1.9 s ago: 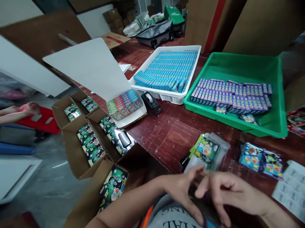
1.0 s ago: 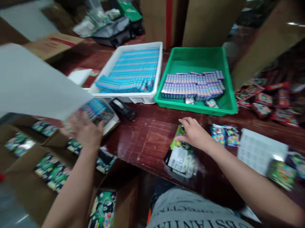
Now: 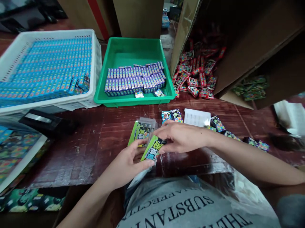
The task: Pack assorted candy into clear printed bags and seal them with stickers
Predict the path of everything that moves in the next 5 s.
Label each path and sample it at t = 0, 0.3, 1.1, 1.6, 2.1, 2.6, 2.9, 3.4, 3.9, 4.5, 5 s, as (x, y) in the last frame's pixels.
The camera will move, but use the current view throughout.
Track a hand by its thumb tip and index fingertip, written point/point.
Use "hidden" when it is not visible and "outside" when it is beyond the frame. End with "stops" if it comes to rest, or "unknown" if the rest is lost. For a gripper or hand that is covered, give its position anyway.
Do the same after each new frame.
clear bag with green printed card: (151, 152) (142, 143) (153, 141) (155, 142) (166, 152) (170, 151) (173, 151) (175, 151) (157, 156) (146, 151) (153, 151)
blue candy box: (166, 117) (166, 117) (166, 117) (166, 117) (166, 117) (166, 117) (166, 117) (166, 117) (167, 120) (170, 148) (173, 144)
purple candy box: (176, 116) (176, 116) (176, 116) (176, 116) (176, 116) (176, 116) (176, 116) (176, 116) (176, 121) (181, 149) (182, 148)
left hand: (152, 158)/(150, 142) (147, 140)/(143, 135) (153, 139)/(138, 126) (145, 135)/(135, 129) (157, 143)/(149, 135) (157, 134)/(158, 130) (165, 133)/(163, 135) (168, 140)/(169, 138) (146, 135)/(146, 137) (123, 140)/(121, 142) (128, 141)/(126, 143)
right hand: (158, 151)/(160, 149) (154, 140)/(156, 123) (163, 145)/(164, 128) (170, 151)/(169, 143) (174, 142)/(171, 133) (175, 137)/(170, 131) (172, 133)/(172, 132) (174, 131)/(168, 115) (171, 131)/(167, 115) (175, 161)/(168, 142) (175, 158)/(173, 139)

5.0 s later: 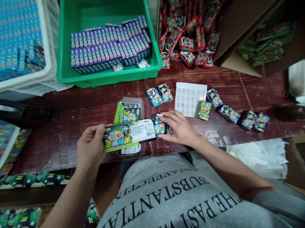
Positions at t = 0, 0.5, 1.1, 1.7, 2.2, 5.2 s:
clear bag with green printed card: (130, 134) (132, 136) (135, 135) (138, 130) (142, 129) (144, 130)
blue candy box: (160, 125) (161, 135) (164, 135) (165, 128) hidden hidden
purple candy box: (169, 128) (171, 137) (173, 136) (174, 129) (175, 128) hidden
left hand: (105, 125)/(105, 127) (112, 124)/(112, 126) (112, 122)/(112, 124) (117, 120)/(115, 122) (120, 117)/(118, 120) (130, 113)/(129, 112)
right hand: (160, 138)/(158, 119) (163, 150)/(160, 131) (164, 148)/(159, 129) (175, 144)/(171, 120) (175, 144)/(172, 116) (219, 84)/(212, 70)

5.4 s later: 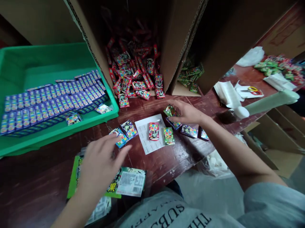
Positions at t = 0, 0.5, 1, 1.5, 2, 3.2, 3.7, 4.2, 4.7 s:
clear bag with green printed card: (117, 182) (117, 182) (117, 182) (117, 182) (121, 188) (131, 175) (138, 160) (140, 182) (147, 178)
red candy box: (153, 131) (158, 164) (159, 164) (160, 165) (162, 167) hidden hidden hidden hidden
green candy box: (170, 111) (178, 160) (173, 164) (171, 164) (173, 166) (155, 166) hidden hidden hidden
left hand: (129, 148)/(123, 139) (149, 159)/(163, 158) (160, 174)/(161, 148) (162, 175)/(160, 148) (147, 208)/(150, 158) (134, 190)/(134, 162) (146, 177)/(126, 152) (136, 170)/(128, 158) (130, 162)/(130, 161)
right hand: (171, 119)/(166, 102) (176, 166)/(181, 145) (178, 175)/(173, 150) (178, 180)/(171, 150) (169, 179)/(160, 156) (163, 175)/(151, 161) (159, 169)/(153, 144) (148, 162)/(141, 157) (149, 161)/(147, 156)

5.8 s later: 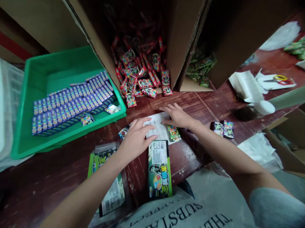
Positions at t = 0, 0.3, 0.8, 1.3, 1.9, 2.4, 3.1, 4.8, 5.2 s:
clear bag with green printed card: (159, 169) (159, 169) (159, 169) (159, 169) (159, 169) (159, 168) (161, 175) outside outside
white sticker sheet: (160, 127) (156, 123) (155, 119) (155, 119) (156, 119) (160, 120) stops
small round clear sticker: hidden hidden hidden hidden (163, 101) (162, 134) (155, 155) hidden hidden
left hand: (155, 136)/(156, 129) (150, 112)/(149, 110) (142, 100)/(143, 106) (144, 103)/(144, 109) (147, 102)/(147, 109) (152, 142)/(153, 140) (153, 156)/(154, 154) outside unknown
right hand: (163, 123)/(158, 111) (164, 107)/(163, 104) (162, 100)/(167, 108) (170, 93)/(169, 95) (162, 100)/(160, 84) (165, 131)/(162, 114) (161, 152)/(155, 135) (58, 221)/(66, 192) (105, 158)/(105, 156)

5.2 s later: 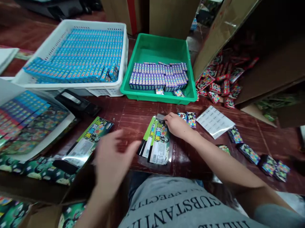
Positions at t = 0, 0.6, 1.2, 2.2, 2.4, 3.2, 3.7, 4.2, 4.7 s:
clear bag with green printed card: (159, 141) (161, 141) (167, 139) (179, 145) (181, 154) (185, 152) (185, 152) (175, 154) (150, 150)
blue candy box: (183, 118) (183, 118) (183, 118) (183, 118) (183, 118) (183, 118) (183, 118) (181, 121) (199, 160)
purple candy box: (191, 119) (191, 119) (191, 119) (191, 119) (191, 119) (191, 119) (191, 119) (190, 120) (210, 164)
right hand: (166, 122)/(164, 121) (173, 133)/(174, 125) (188, 133)/(185, 126) (195, 135)/(194, 123) (195, 135)/(191, 126) (195, 125)/(194, 126) (199, 132)/(195, 129) (181, 130)/(179, 114) (204, 178)/(201, 148)

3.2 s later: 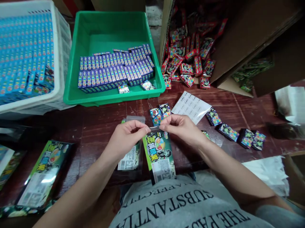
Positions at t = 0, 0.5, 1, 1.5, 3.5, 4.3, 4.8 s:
clear bag with green printed card: (160, 156) (159, 155) (149, 163) (126, 163) (153, 144) (147, 141) (142, 149)
blue candy box: (156, 116) (156, 116) (155, 119) (172, 165) hidden hidden hidden
purple candy box: (166, 111) (166, 111) (164, 116) (185, 164) hidden hidden hidden
green candy box: (206, 135) (206, 135) (206, 135) (206, 135) (206, 135) (198, 145) (200, 147)
left hand: (150, 130)/(149, 131) (152, 137)/(152, 136) (148, 138)/(146, 138) (102, 152)/(104, 151) (139, 130)/(138, 130) (132, 127)/(129, 128) unknown
right hand: (160, 128)/(161, 127) (166, 135)/(162, 131) (155, 131)/(149, 113) (179, 184)/(169, 154) (184, 159)/(183, 139) (210, 157)/(201, 135) (163, 90)/(161, 75)

